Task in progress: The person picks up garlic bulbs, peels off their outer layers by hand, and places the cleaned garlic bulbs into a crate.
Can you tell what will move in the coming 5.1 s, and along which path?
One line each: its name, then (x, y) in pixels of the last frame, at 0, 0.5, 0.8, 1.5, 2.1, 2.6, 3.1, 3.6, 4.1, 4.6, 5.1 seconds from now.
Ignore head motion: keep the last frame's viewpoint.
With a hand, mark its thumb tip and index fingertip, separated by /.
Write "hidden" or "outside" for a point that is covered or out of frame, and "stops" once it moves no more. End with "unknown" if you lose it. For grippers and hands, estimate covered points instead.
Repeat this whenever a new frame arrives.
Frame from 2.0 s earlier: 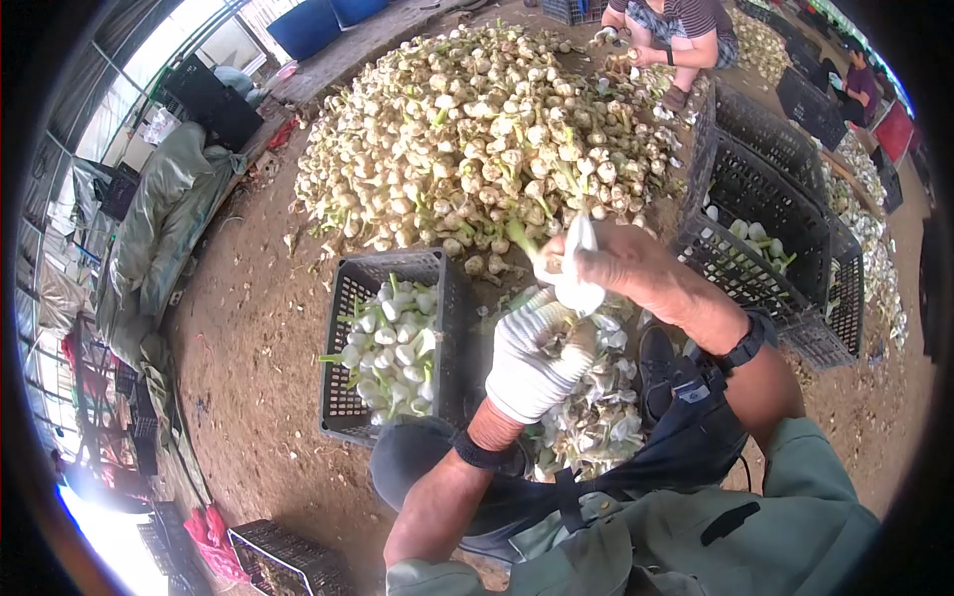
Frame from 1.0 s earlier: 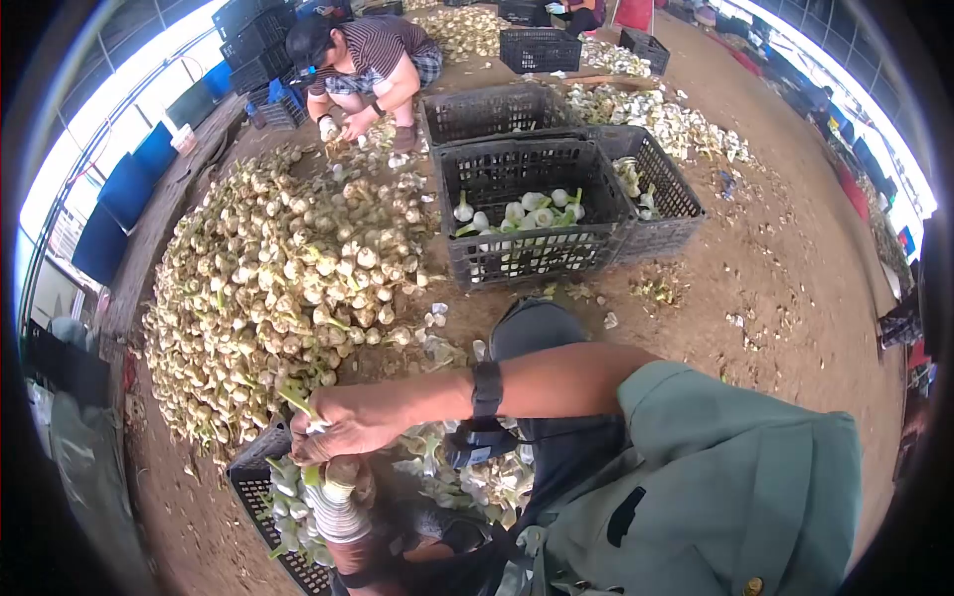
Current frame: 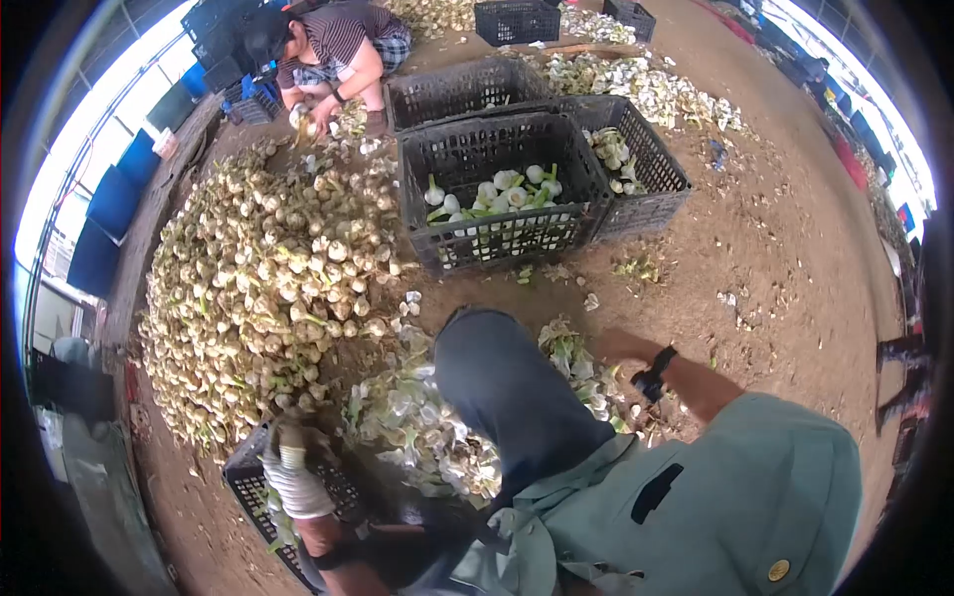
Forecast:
garlic bulb with short green stem: hidden hidden hidden hidden (379, 336) (407, 395) (341, 433) (357, 429) (348, 429) (340, 439) (341, 445)
left hand: (288, 421)/(299, 410) (234, 442)/(244, 417) (236, 504)/(245, 470) (225, 459)/(243, 436) (238, 429)/(251, 423) (270, 432)/(278, 424) (348, 440)/(341, 414) (367, 436)/(349, 418) (319, 438)/(355, 421) (310, 444)/(343, 428) (308, 443)/(343, 418)
right hand: (597, 352)/(605, 346) (608, 288)/(605, 292) (532, 239)/(517, 240) (374, 305)/(374, 299) (380, 344)/(379, 337) (415, 412)/(417, 402) (333, 426)/(334, 416) (355, 414)/(359, 409) (350, 404)/(349, 408) (342, 418)/(343, 425) (333, 430)/(336, 430)

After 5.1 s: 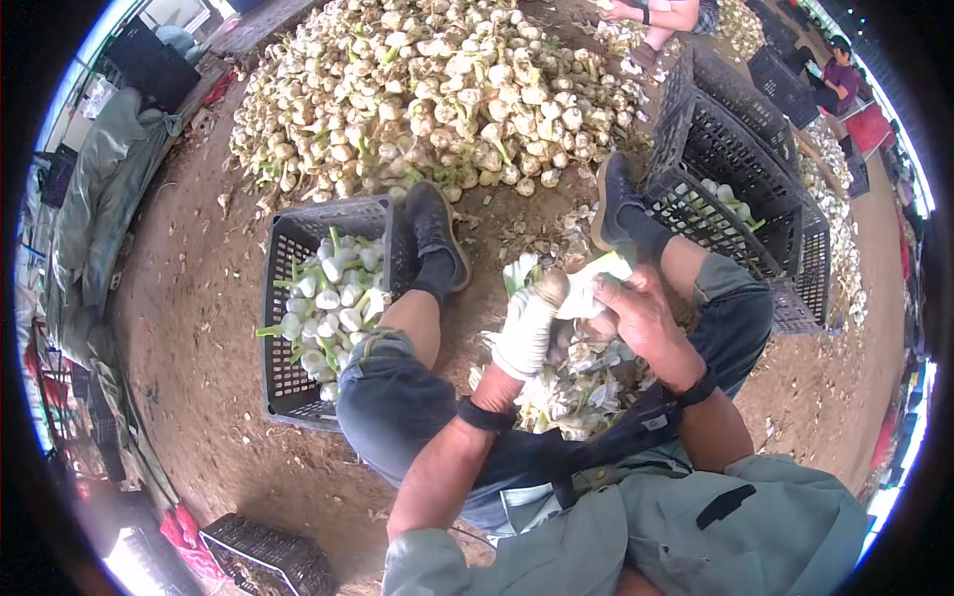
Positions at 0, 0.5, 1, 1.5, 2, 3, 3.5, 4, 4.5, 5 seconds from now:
garlic bulb with short green stem: (578, 295) (579, 275) (552, 287) (567, 289) (570, 291) (568, 295) (567, 305) (540, 300) (340, 294) hidden
left hand: (561, 266)/(585, 268) (582, 274)/(562, 251) (526, 265)/(543, 252) (537, 267)/(555, 260) (549, 277)/(556, 262) (552, 282)/(555, 268) (547, 274)/(556, 266) (511, 260)/(531, 269) (367, 278)/(422, 246) (378, 315)/(430, 293)
right hand: (599, 275)/(580, 275) (582, 279)/(579, 268) (595, 308)/(597, 287) (570, 302)/(581, 262) (581, 298)/(587, 273) (590, 286)/(595, 278) (577, 301)/(582, 279) (595, 283)/(596, 274) (714, 378)/(679, 361) unknown

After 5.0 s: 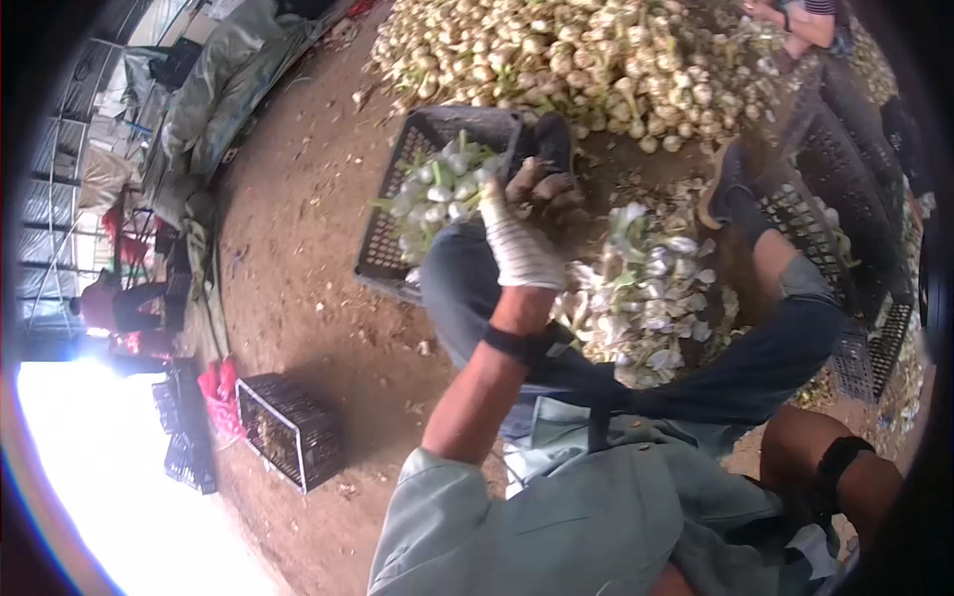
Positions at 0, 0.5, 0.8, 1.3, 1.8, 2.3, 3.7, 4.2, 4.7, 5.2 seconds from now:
large garlic bulb with green stem: hidden hidden hidden hidden hidden hidden (651, 174) (644, 180) (645, 186) (620, 182)
left hand: (486, 169)/(535, 164) (523, 230)/(601, 208) (626, 219)/(727, 212) (579, 123)/(665, 131) (518, 15)/(605, 39) (493, 21)/(554, 21) (667, 190)/(639, 151) (666, 201)/(628, 159) (665, 217)/(633, 167) (644, 191)/(616, 160)

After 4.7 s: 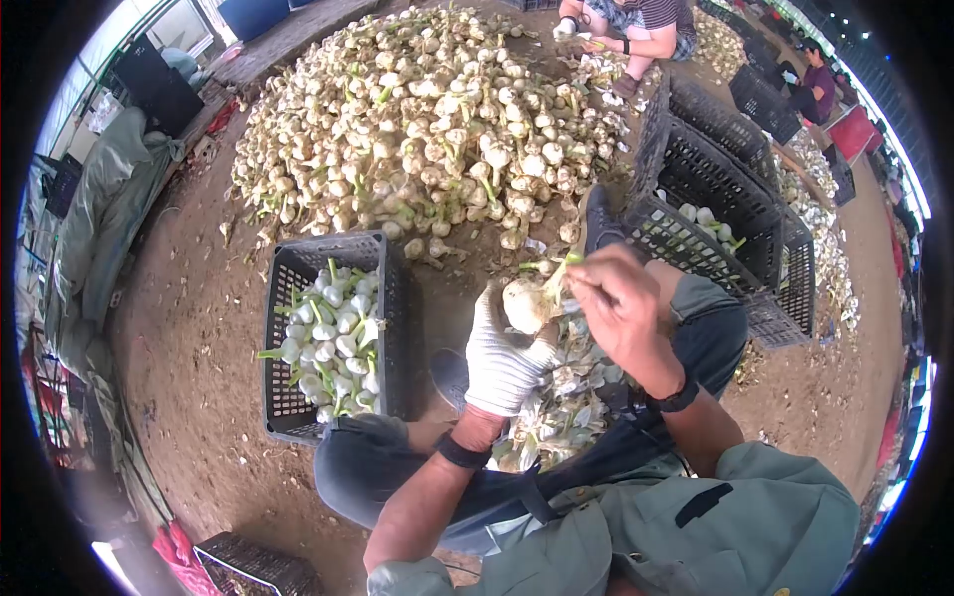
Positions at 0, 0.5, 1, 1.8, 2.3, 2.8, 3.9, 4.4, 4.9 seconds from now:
large garlic bulb with green stem: (526, 304) (501, 306) (520, 314) (485, 317) (481, 315) (499, 327) (522, 295) (522, 306) (452, 296)
left hand: (552, 321)/(509, 281) (526, 307)/(490, 278) (524, 310)/(515, 284) (460, 281)/(472, 282) (433, 277)/(476, 275) (462, 287)/(493, 288) (499, 325)/(488, 313) (470, 293)/(464, 282) (422, 273)/(441, 276)
right hand: (572, 274)/(579, 263) (560, 331)/(566, 323) (566, 304)/(561, 303) (519, 408)/(524, 399) (546, 363)/(545, 348) (515, 298)/(513, 309) (547, 293)/(541, 265) (546, 289)/(543, 271) (531, 319)/(529, 325)

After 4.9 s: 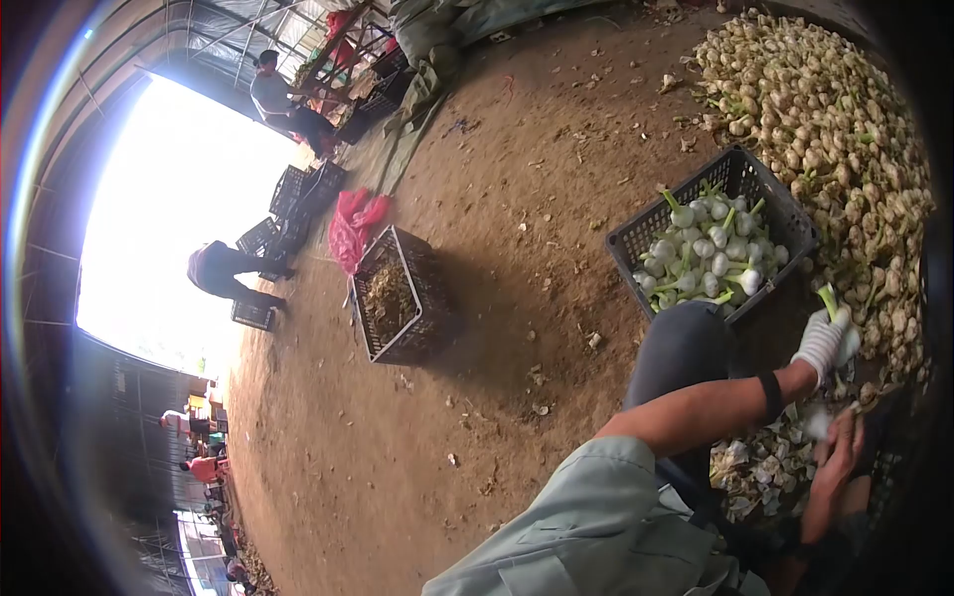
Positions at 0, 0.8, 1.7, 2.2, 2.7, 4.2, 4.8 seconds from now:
large garlic bulb with green stem: (842, 340) (838, 433) (851, 417) (854, 388) (854, 331) (869, 391) (870, 387)
left hand: (847, 304)/(850, 320) (845, 437)/(843, 422) (856, 408)/(850, 388) (858, 368)/(852, 357) (852, 294)/(850, 298) (883, 376)/(884, 375) (878, 385)/(882, 358)
right hand: (853, 414)/(843, 415) (854, 442)/(869, 422) (862, 430)/(874, 408) (862, 405)/(875, 386) (876, 397)/(878, 391) (867, 399)/(859, 387) (862, 407)/(875, 382)

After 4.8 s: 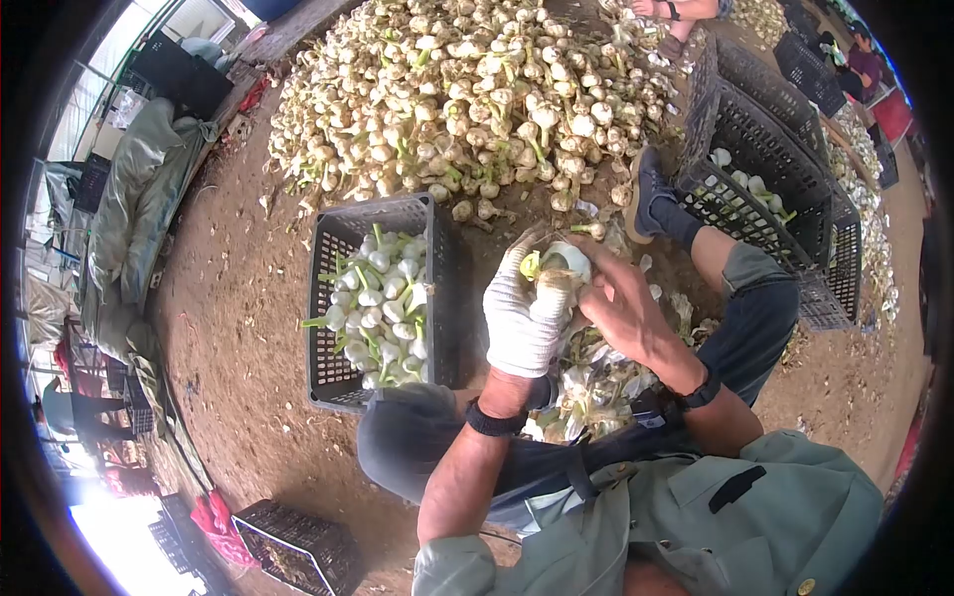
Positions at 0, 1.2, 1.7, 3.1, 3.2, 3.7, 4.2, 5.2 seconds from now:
large garlic bulb with green stem: (562, 268) (540, 287) (411, 268) (389, 244) (387, 237) (813, 142) hidden hidden
left hand: (560, 266)/(545, 231) (498, 254)/(512, 256) (361, 279)/(395, 244) (411, 228)/(407, 223) (415, 232)/(402, 234) (747, 60)/(708, 56) (806, 131)/(769, 122) (463, 159)/(476, 163)
right hand: (577, 288)/(570, 246) (563, 287)/(562, 294) (611, 335)/(600, 328) (601, 300)/(607, 298) (601, 304)/(608, 302) (620, 326)/(616, 326) (643, 318)/(643, 321) (571, 178)/(564, 168)

